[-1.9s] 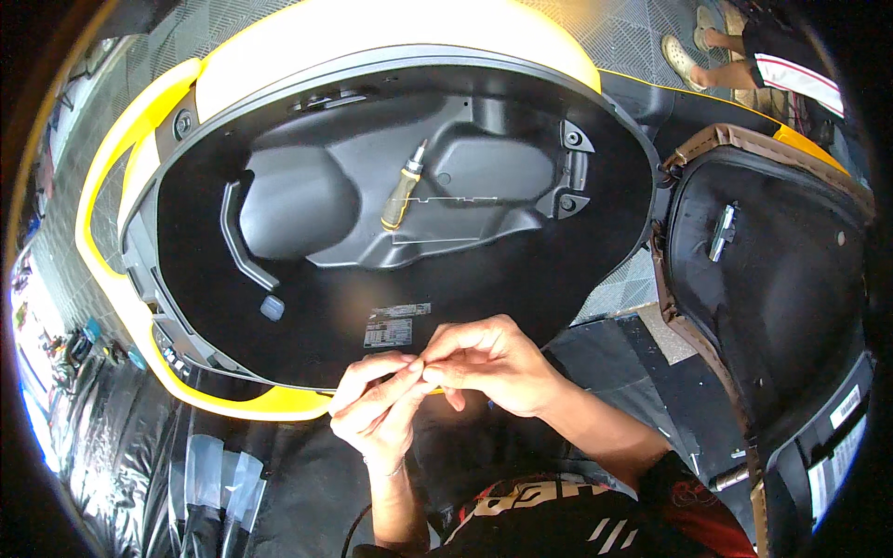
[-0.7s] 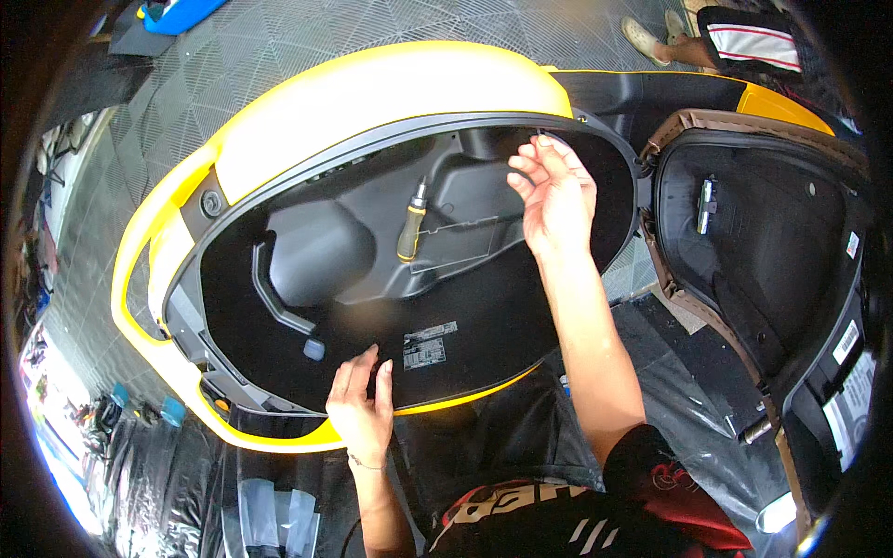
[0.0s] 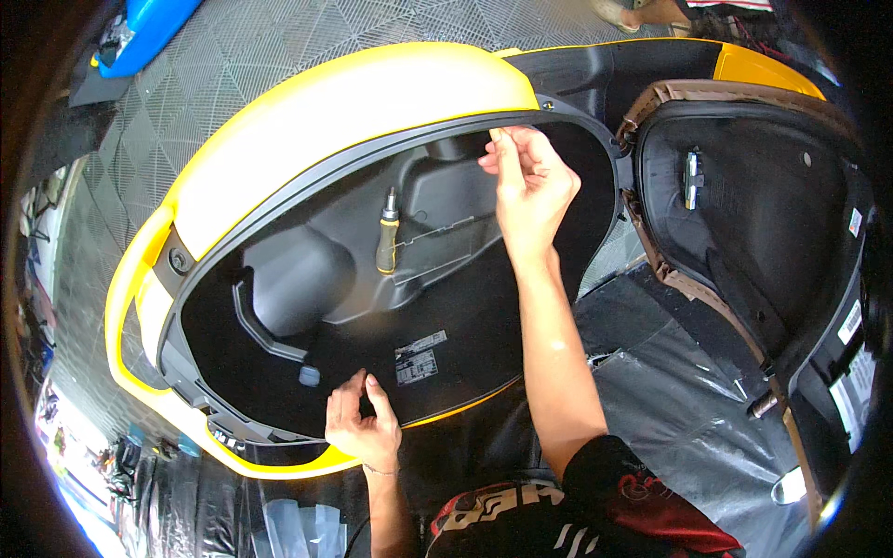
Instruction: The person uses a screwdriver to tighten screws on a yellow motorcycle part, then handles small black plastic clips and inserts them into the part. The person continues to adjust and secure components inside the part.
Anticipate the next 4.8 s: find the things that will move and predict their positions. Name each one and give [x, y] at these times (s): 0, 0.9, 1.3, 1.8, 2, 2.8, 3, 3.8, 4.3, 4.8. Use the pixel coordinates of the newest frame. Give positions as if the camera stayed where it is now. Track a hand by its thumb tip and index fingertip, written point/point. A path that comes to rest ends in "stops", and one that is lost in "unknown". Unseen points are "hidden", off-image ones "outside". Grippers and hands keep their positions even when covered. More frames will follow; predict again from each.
left hand: [369, 382]/[366, 377] [376, 369]/[372, 365] [373, 241]/[359, 241] [333, 252]/[318, 228] [336, 248]/[319, 224] [348, 237]/[327, 214] [349, 236]/[328, 213] [383, 280]/[393, 204] stops
right hand: [492, 133]/[496, 141] [531, 164]/[530, 157] [525, 154]/[529, 151] [538, 152]/[531, 137] [546, 151]/[537, 136] [543, 136]/[548, 133] [539, 134]/[549, 137] [541, 149]/[548, 147] [539, 142]/[548, 147] [534, 148]/[541, 150]

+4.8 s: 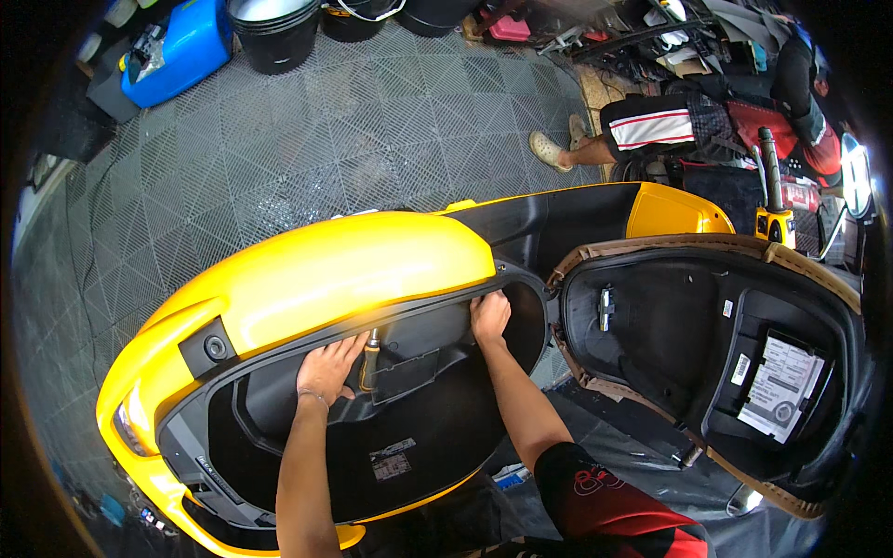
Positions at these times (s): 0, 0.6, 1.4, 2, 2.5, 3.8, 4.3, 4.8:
right hand: [479, 291]/[484, 292] [484, 291]/[487, 295] [481, 272]/[476, 266] [485, 275]/[471, 265] [482, 271]/[476, 264] stops

